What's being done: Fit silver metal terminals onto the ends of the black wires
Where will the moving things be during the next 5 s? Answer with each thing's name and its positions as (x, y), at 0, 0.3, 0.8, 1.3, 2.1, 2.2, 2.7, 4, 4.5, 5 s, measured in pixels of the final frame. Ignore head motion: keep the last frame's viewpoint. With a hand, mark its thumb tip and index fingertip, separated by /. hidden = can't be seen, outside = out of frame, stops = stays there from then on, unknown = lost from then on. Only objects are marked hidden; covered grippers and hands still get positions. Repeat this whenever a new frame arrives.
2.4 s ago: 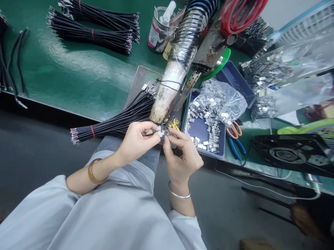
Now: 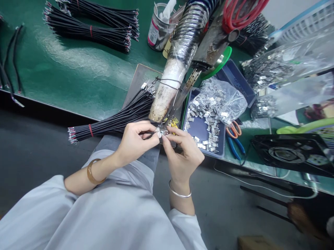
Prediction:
black wire: (147, 133) (147, 133) (147, 132) (148, 134) (147, 141) (146, 141) (147, 135) (148, 131) stops
silver metal terminal: (164, 131) (163, 132) (165, 129) (166, 133) (158, 140) (158, 140) (164, 137) (165, 130) stops
left hand: (158, 133)/(160, 139) (157, 134)/(158, 139) (159, 132)/(160, 137) (158, 135)/(161, 140) (154, 142)/(153, 147) (155, 141)/(153, 146) (159, 137)/(155, 143) (160, 132)/(159, 136) stops
right hand: (164, 134)/(164, 139) (163, 135)/(163, 139) (163, 132)/(163, 136) (168, 137)/(169, 141) (160, 141)/(157, 142) (160, 138)/(158, 143) (196, 151)/(207, 147) (165, 135)/(165, 139) (164, 138)/(164, 142) (165, 134)/(163, 138)

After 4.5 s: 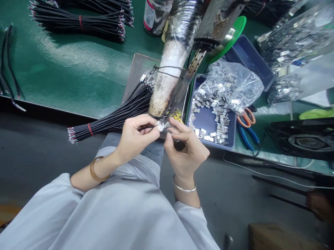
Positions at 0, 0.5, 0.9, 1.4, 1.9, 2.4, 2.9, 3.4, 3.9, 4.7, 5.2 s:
black wire: (147, 127) (147, 126) (147, 131) (140, 140) (145, 143) (151, 146) stops
silver metal terminal: (166, 125) (167, 124) (166, 129) (152, 138) (155, 145) (158, 151) stops
black wire: hidden hidden hidden hidden (153, 121) (148, 132) (147, 133) (146, 135) (152, 137) (147, 132) (148, 128)
silver metal terminal: hidden hidden hidden hidden hidden (180, 133) (163, 130) (163, 133) (165, 132) (164, 134) (166, 127)
left hand: (159, 128)/(161, 133) (161, 127)/(161, 132) (160, 131)/(160, 137) (154, 137)/(152, 142) (152, 124)/(152, 128) (160, 132)/(160, 138) (160, 136)/(158, 143) (159, 138)/(155, 148) (160, 139)/(161, 142) (161, 137)/(156, 138) (160, 129)/(160, 134)
right hand: (166, 133)/(166, 138) (167, 129)/(164, 133) (167, 132)/(166, 138) (209, 142)/(217, 136) (197, 113)/(200, 115) (184, 134)/(187, 139) (164, 134)/(163, 134) (163, 136)/(161, 137) (166, 138)/(164, 141) (169, 139)/(168, 140) (163, 137)/(162, 141)

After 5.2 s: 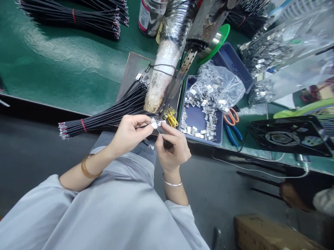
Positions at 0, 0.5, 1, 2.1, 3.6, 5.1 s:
black wire: (143, 125) (143, 121) (143, 123) (148, 133) (145, 123) (137, 135)
silver metal terminal: (161, 124) (162, 120) (160, 120) (162, 131) (163, 121) (149, 130)
left hand: (155, 126)/(154, 131) (156, 122)/(157, 129) (155, 123)/(158, 127) (154, 133)/(161, 135) (156, 123)/(160, 124) (149, 133)/(149, 136)
right hand: (157, 133)/(157, 137) (161, 129)/(160, 132) (161, 125)/(160, 128) (169, 126)/(171, 131) (160, 126)/(160, 127) (194, 130)/(197, 131)

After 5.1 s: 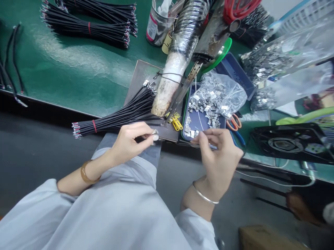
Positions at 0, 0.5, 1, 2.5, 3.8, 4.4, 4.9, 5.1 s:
black wire: hidden (154, 125) (148, 134) (150, 132) (149, 127) stops
silver metal terminal: hidden hidden hidden (163, 129) (164, 126) (167, 125) stops
left hand: (156, 135)/(156, 138) (158, 129)/(159, 133) (155, 136)/(157, 141) (160, 133)/(159, 138) (163, 131)/(163, 134) (164, 126)/(164, 131) stops
right hand: (199, 133)/(202, 135) (204, 118)/(208, 121) (195, 120)/(198, 124) (165, 132)/(162, 133) (165, 137)/(166, 140) (168, 132)/(167, 136) (168, 132)/(168, 137) (167, 130)/(167, 134)

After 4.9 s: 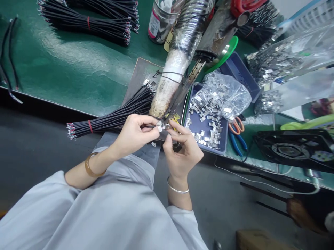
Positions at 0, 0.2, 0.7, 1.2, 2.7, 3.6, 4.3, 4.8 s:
black wire: (148, 126) (148, 126) (149, 126) (148, 127) (146, 134) (146, 130) stops
silver metal terminal: (165, 126) (166, 125) (166, 126) (166, 127) (163, 136) (163, 130) (165, 125) (165, 127)
left hand: (161, 130)/(163, 133) (161, 129)/(164, 132) (161, 129)/(164, 133) (161, 130)/(161, 134) (155, 137)/(155, 142) (160, 131)/(161, 135) stops

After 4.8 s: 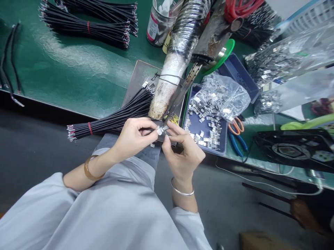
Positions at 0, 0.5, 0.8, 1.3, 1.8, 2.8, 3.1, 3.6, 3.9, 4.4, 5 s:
black wire: (147, 130) (143, 143) hidden hidden hidden hidden hidden hidden hidden hidden hidden
silver metal terminal: (164, 128) (153, 141) hidden hidden hidden hidden hidden hidden hidden hidden hidden
black wire: hidden hidden hidden (150, 131) (148, 142) (147, 133) (147, 134) (148, 135) (148, 135) (146, 135) (145, 136)
silver metal terminal: hidden hidden hidden hidden hidden (174, 139) (164, 132) (163, 134) (163, 134) (161, 132) (160, 132)
left hand: (159, 132)/(160, 137) (154, 144)/(151, 149) (144, 117)/(147, 122) (152, 132)/(154, 134) (158, 146)/(158, 151) (160, 137)/(160, 136) (161, 137)/(160, 140) (160, 139)/(160, 142) (159, 139)/(158, 142) stops
right hand: (165, 136)/(164, 141) (178, 140)/(182, 141) (201, 122)/(203, 126) (204, 123)/(206, 125) (204, 123)/(206, 127) (184, 133)/(188, 140) (164, 135)/(162, 137) (165, 139)/(161, 139) (163, 137)/(160, 139) stops

